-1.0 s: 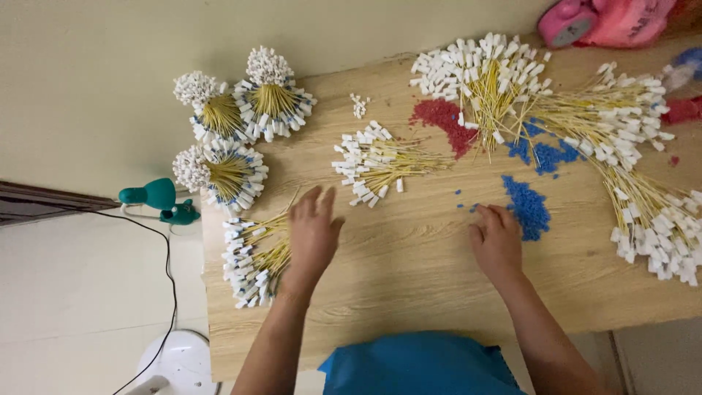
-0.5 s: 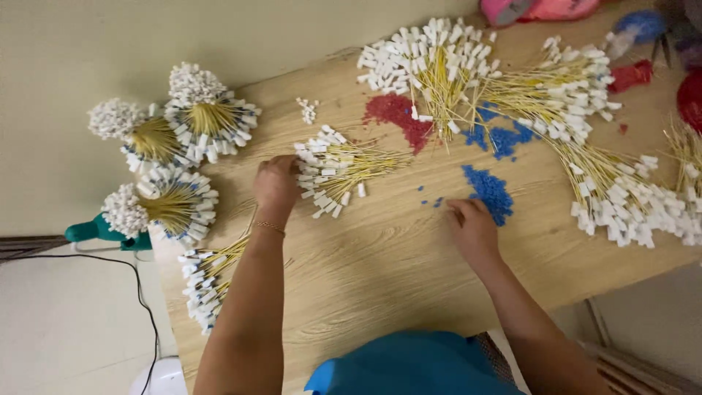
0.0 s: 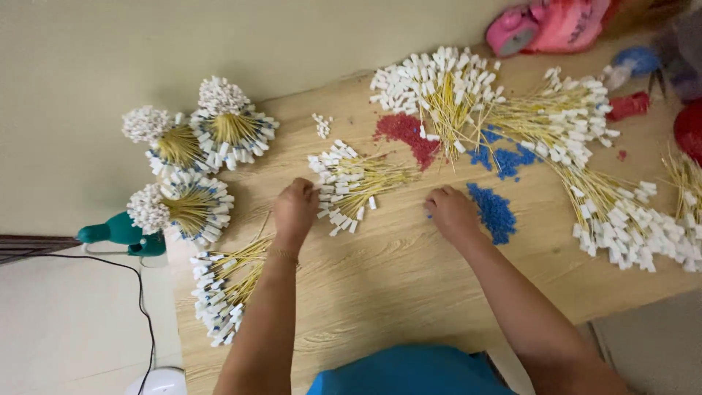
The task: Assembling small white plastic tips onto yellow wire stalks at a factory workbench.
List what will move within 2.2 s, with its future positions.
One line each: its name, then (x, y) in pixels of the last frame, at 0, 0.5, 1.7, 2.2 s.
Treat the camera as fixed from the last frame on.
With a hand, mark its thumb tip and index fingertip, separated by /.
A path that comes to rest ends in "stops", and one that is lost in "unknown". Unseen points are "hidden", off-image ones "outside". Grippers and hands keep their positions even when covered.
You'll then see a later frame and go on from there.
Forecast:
white plastic tip on yellow wire stalk: hidden (360, 235) (348, 282) (339, 286)
left hand: (315, 190)/(309, 186) (343, 239)/(358, 230) (342, 280)/(344, 273) (337, 234)/(336, 226)
right hand: (426, 203)/(431, 203) (378, 242)/(375, 233) (396, 266)/(396, 259) (427, 218)/(432, 215)

